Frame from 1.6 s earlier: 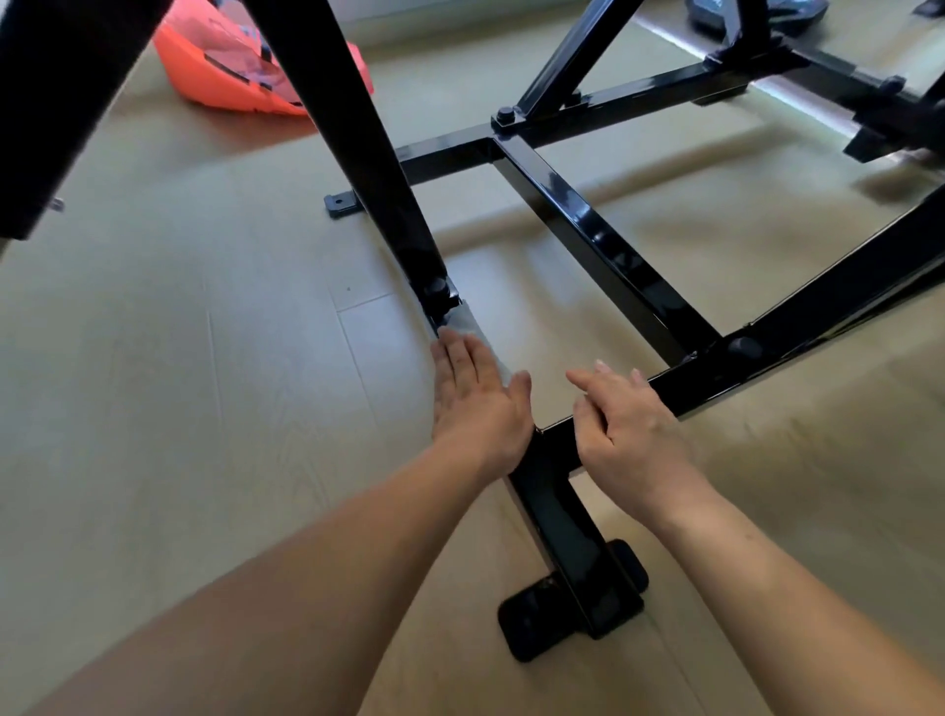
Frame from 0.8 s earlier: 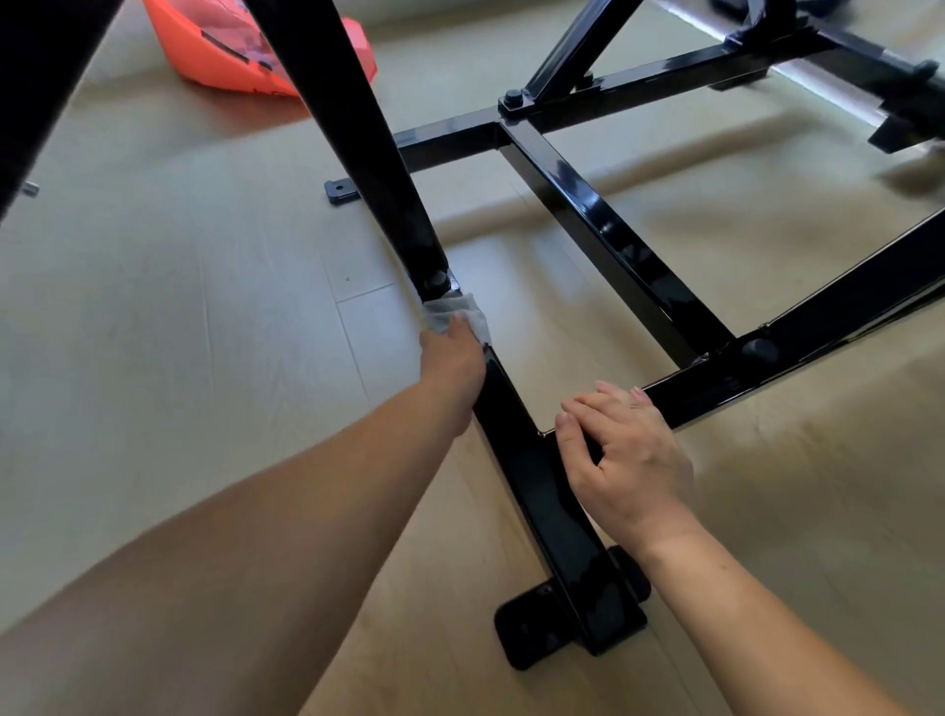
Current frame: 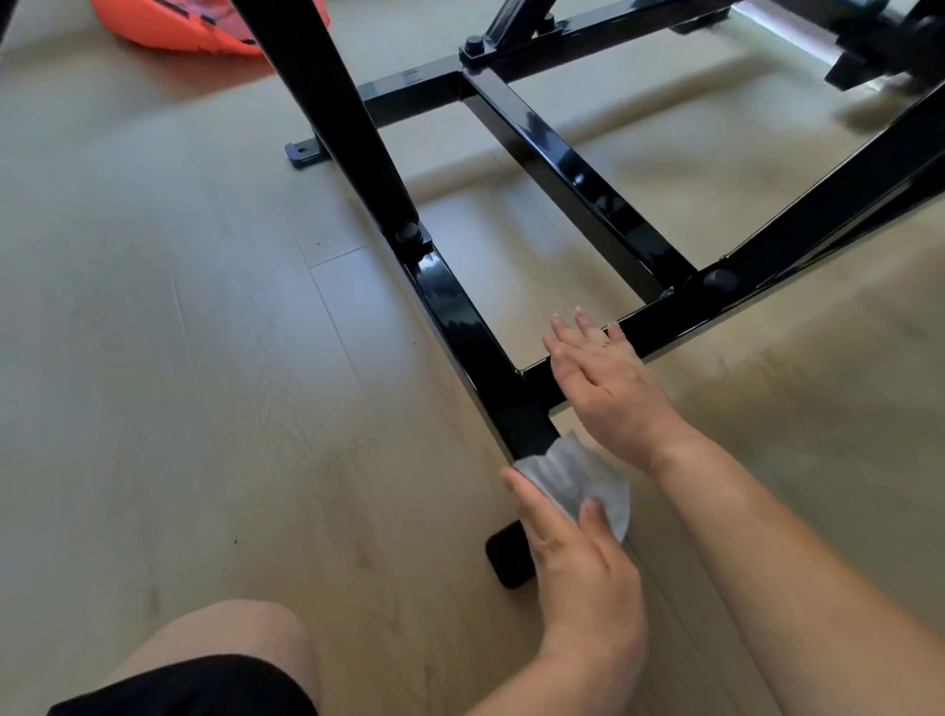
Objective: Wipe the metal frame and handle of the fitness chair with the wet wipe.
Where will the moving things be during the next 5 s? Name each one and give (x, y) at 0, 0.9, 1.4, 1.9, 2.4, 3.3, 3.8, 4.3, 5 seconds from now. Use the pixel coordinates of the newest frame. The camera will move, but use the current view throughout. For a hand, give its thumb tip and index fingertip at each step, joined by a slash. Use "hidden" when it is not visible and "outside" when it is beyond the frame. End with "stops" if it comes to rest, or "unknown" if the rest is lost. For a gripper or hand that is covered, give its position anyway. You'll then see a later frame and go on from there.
white wet wipe: (579, 484) (524, 569) (587, 616) (709, 516) (636, 489) (642, 551) (591, 337) (633, 321) (700, 277)
left hand: (586, 489)/(500, 456) (532, 581)/(509, 513) (562, 652)/(577, 603) (654, 523)/(651, 431) (589, 459)/(574, 384) (590, 456)/(572, 376) (487, 392)/(503, 325) (506, 373)/(506, 290) (545, 340)/(578, 264)
right hand: (557, 351)/(545, 331) (662, 461)/(626, 465) (661, 503)/(629, 529) (754, 496)/(699, 498) (592, 537)/(585, 471) (653, 532)/(621, 503) (525, 404)/(508, 345) (571, 361)/(552, 318) (629, 315)/(640, 265)

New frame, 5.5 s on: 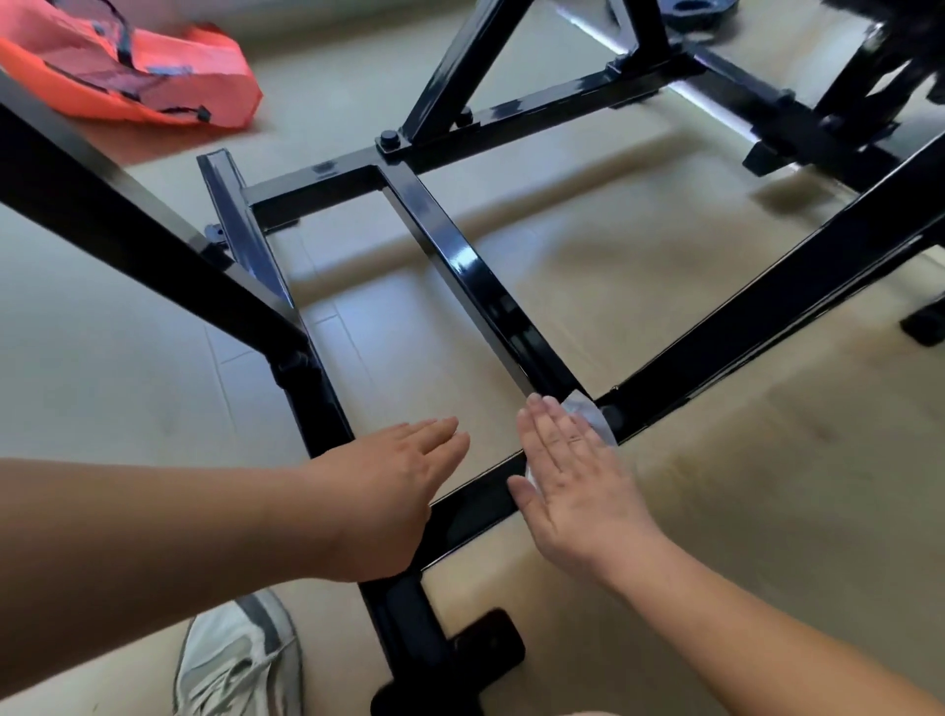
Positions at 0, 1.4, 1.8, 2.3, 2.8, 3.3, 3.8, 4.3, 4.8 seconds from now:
white wet wipe: (582, 422) hidden (500, 502) (555, 464) (576, 451) (529, 477) (484, 511) (489, 454) (420, 390)
left hand: (431, 489)/(479, 410) (477, 500)/(492, 437) (434, 481)/(467, 426) (421, 468)/(452, 411) (420, 473)/(440, 424) (407, 485)/(424, 434) (450, 489)/(474, 452) (491, 419)/(487, 417) (402, 353)/(401, 352)
right hand: (518, 471)/(531, 404) (632, 431)/(605, 461) (461, 501)/(541, 490) (535, 463)/(591, 455) (569, 460)/(605, 451) (506, 483)/(555, 472) (467, 543)/(506, 491) (547, 375)/(520, 407) (585, 357)/(606, 390)

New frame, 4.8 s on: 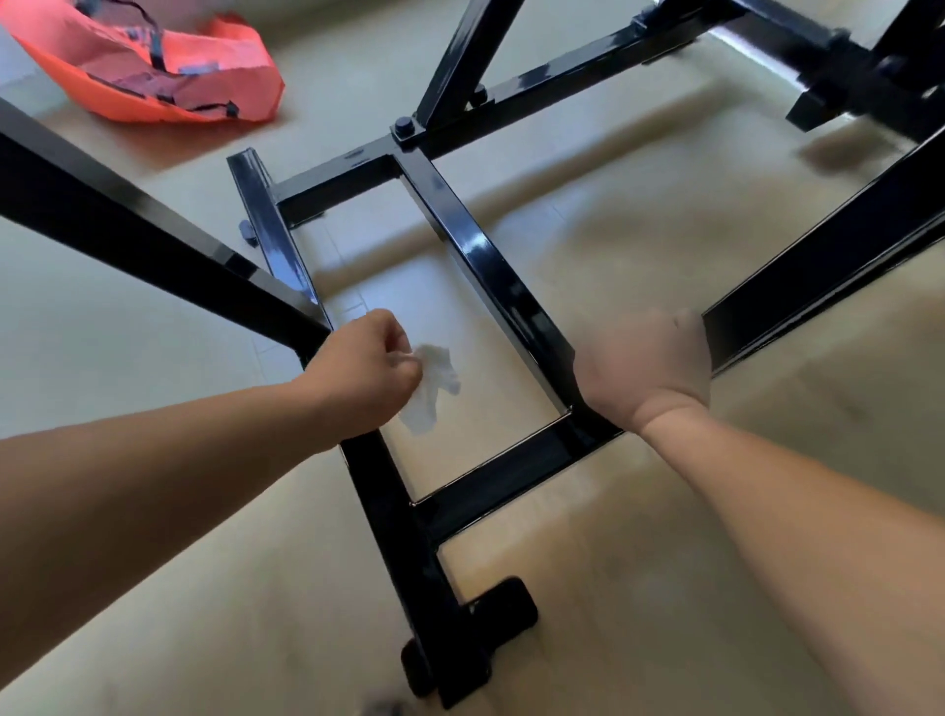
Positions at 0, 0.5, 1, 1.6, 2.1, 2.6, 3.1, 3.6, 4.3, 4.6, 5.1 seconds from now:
white wet wipe: (427, 385) (458, 451) (494, 441) (542, 427) (560, 412) (685, 287) (634, 336) (658, 323) outside (883, 199) (802, 285)
left hand: (409, 351)/(408, 350) (443, 424)/(455, 422) (506, 448)/(511, 465) (542, 432)/(536, 443) (559, 418)/(552, 436) (682, 292)/(678, 296) (693, 371)/(633, 323) (724, 414)/(665, 328) outside (850, 337)/(897, 227) (825, 391)/(831, 289)
right hand: (590, 347)/(614, 376) (574, 360)/(604, 370) (573, 397)/(611, 375) (586, 380)/(612, 385) (596, 371)/(618, 391) (797, 220)/(818, 184) (789, 227)/(806, 180) (901, 213)/outside outside outside outside/(944, 289)

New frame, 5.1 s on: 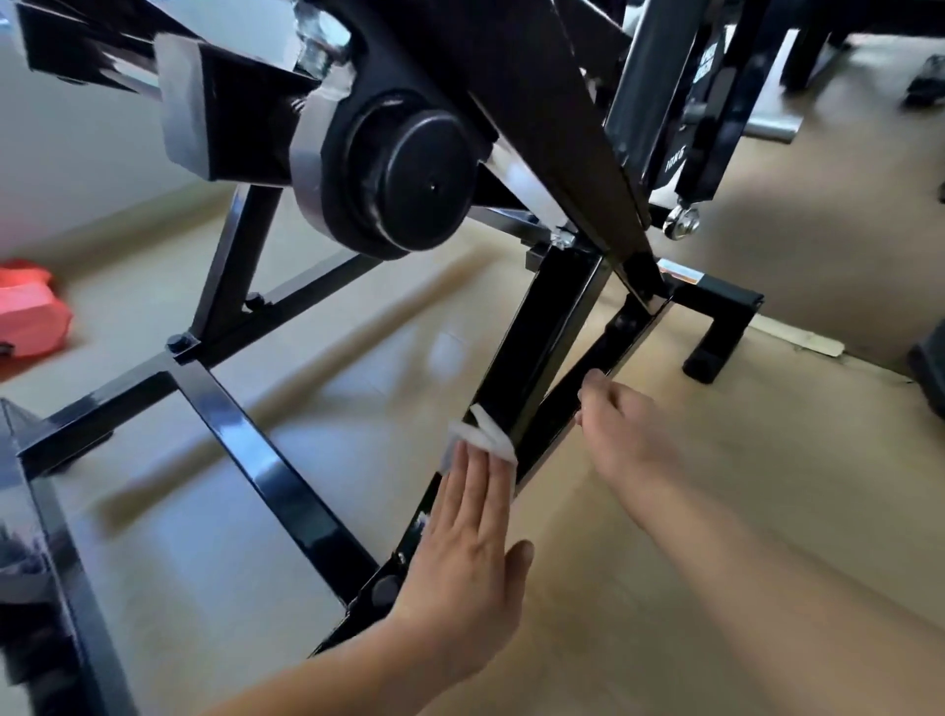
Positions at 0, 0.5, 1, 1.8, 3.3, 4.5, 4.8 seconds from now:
white wet wipe: (478, 441) (453, 463) (425, 478) (628, 488) (578, 357) (517, 471) (498, 552)
left hand: (530, 530)/(495, 442) (494, 543)/(465, 467) (447, 537)/(446, 470) (490, 554)/(508, 518) (570, 489)/(566, 448) (480, 609)/(505, 598) (480, 561)/(477, 544)
right hand: (597, 365)/(580, 417) (548, 401)/(536, 455) (498, 446)/(514, 497) (616, 449)/(611, 464) (575, 388)/(564, 358) (526, 506)/(505, 477) (505, 550)/(502, 554)

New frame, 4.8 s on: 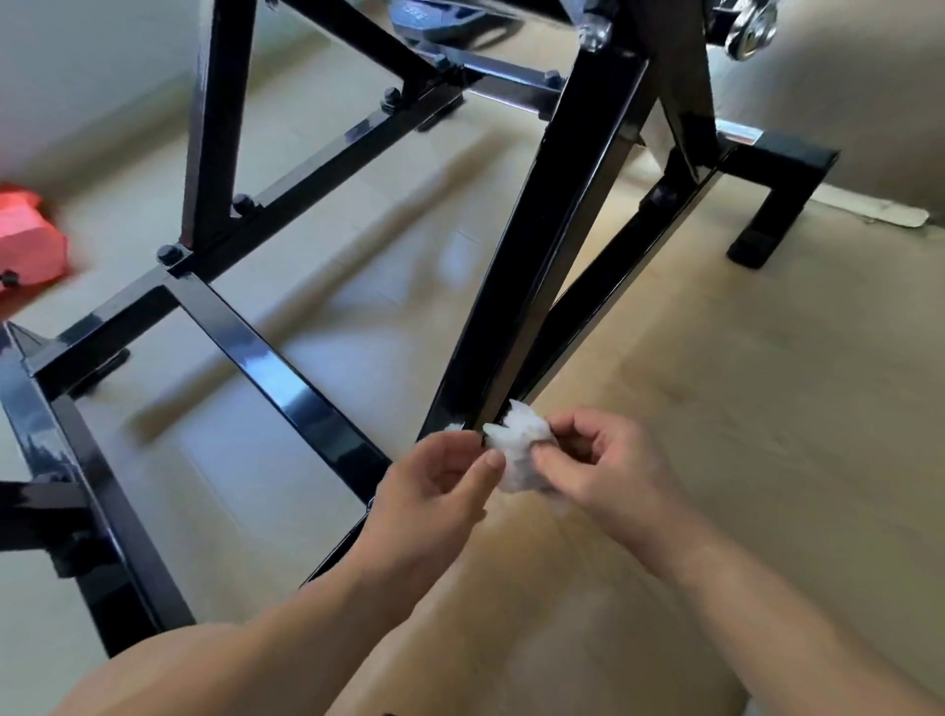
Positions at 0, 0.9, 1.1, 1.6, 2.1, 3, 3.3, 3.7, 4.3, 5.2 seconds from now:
white wet wipe: (518, 444) (331, 474) (256, 485) (354, 425) (263, 346) (256, 349) (319, 411) (310, 406) (142, 563) (147, 647)
left hand: (499, 453)/(496, 438) (354, 411)/(374, 434) (291, 409)/(280, 442) (334, 424)/(351, 422) (292, 397)/(286, 350) (286, 376)/(285, 340) (349, 469)/(379, 418) (359, 436)/(380, 430) (76, 506)/(115, 552) outside/(193, 644)
right hand: (526, 442)/(523, 447) (412, 435)/(441, 480) (332, 417)/(370, 445) (349, 413)/(351, 414) (349, 388)/(344, 377) (327, 411)/(333, 408) (364, 425)/(355, 410) (369, 428)/(360, 420) (271, 478)/(264, 464) (202, 573)/(234, 591)

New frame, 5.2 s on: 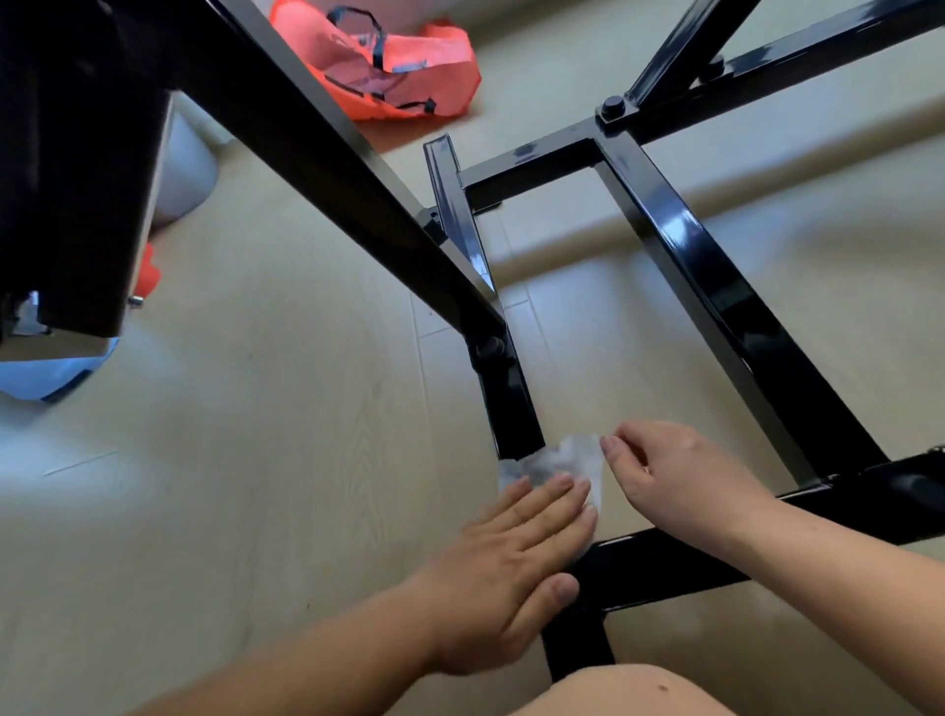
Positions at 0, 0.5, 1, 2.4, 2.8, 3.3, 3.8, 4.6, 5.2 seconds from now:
white wet wipe: (554, 475) (535, 430) (491, 351) (363, 110) (360, 116) (356, 122) (385, 206) (366, 209) (429, 292)
left hand: (571, 575)/(589, 499) (495, 393)/(518, 399) (462, 281)/(472, 295) (296, 285)/(285, 263) (306, 284)/(290, 261) (312, 263)/(291, 244) (316, 277)/(299, 237) (381, 310)/(375, 278) (391, 334)/(388, 287)
right hand: (605, 438)/(630, 474) (552, 363)/(543, 408) (507, 298)/(514, 313) (332, 147)/(343, 111) (368, 106)/(382, 143) (336, 127)/(344, 104) (364, 204)/(376, 135) (373, 222)/(376, 147) (431, 217)/(429, 199)

